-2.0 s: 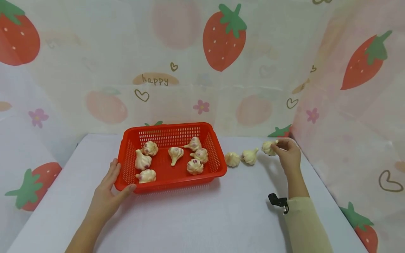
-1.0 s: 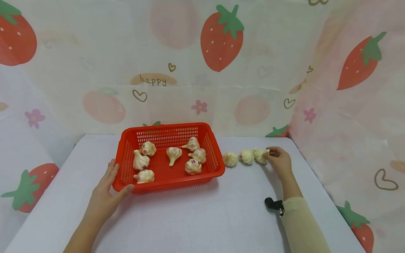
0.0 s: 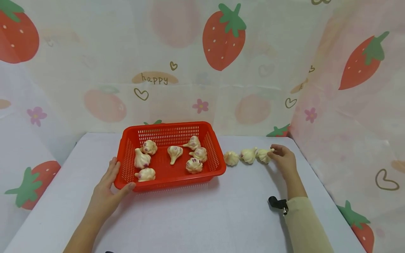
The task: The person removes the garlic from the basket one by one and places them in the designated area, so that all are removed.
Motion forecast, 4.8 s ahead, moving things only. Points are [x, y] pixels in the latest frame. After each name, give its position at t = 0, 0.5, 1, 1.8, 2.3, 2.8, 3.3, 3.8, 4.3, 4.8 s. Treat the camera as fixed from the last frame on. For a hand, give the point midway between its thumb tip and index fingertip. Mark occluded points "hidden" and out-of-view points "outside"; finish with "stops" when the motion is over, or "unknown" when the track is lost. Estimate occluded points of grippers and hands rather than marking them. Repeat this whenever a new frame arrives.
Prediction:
right hand: [263, 147] [267, 142] [259, 134] [224, 126] [187, 131] [171, 133] [170, 144] [171, 150] [172, 151] [174, 151]

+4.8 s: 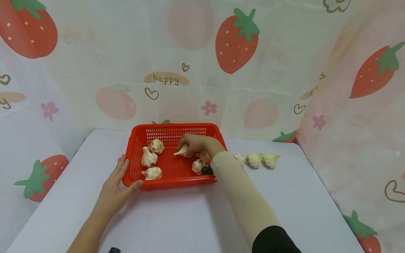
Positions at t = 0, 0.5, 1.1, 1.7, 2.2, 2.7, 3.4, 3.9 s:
white garlic bulb: [185, 151] [185, 145] [186, 131] [191, 132] [200, 138] [217, 137] [252, 140] [272, 140]
right hand: [181, 151] [179, 144] [178, 130] [184, 128] [193, 130] [211, 128] [244, 130] [267, 132]

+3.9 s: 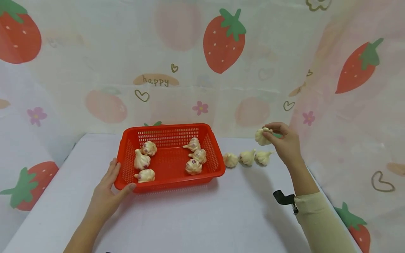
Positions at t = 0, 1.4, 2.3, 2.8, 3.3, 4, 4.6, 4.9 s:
white garlic bulb: [263, 137] [282, 149] [276, 157] stops
right hand: [258, 130] [278, 141] [273, 148] [276, 147] [279, 143] [260, 140] [228, 140] [209, 140]

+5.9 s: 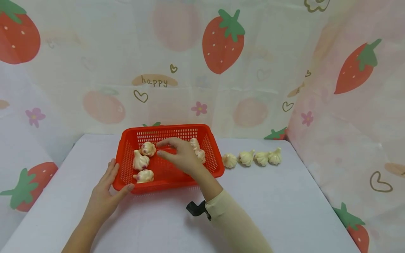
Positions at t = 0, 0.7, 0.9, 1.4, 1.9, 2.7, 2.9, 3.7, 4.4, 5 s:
white garlic bulb: [145, 176] [145, 176] [145, 176] [145, 176] [143, 178] [142, 176] [142, 177] [143, 175] [149, 165] [171, 159]
right hand: [158, 148] [140, 156] [137, 159] [138, 167] [138, 171] [140, 171] [141, 173] [142, 173] [147, 156] [171, 148]

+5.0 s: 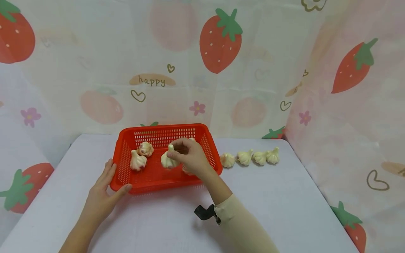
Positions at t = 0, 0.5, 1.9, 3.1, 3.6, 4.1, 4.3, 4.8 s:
white garlic bulb: [169, 159] [195, 159] [245, 150] [289, 147] [292, 150] [288, 152] [287, 154] [286, 155]
right hand: [168, 148] [195, 149] [242, 143] [286, 141] [289, 144] [284, 146] stops

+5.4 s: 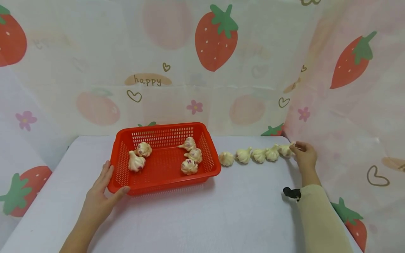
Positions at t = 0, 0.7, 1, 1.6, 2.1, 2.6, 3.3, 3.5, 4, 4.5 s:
right hand: [285, 143] [285, 140] [281, 138] [265, 136] [242, 134] [217, 134] [185, 135] [175, 135] [151, 138] [138, 141]

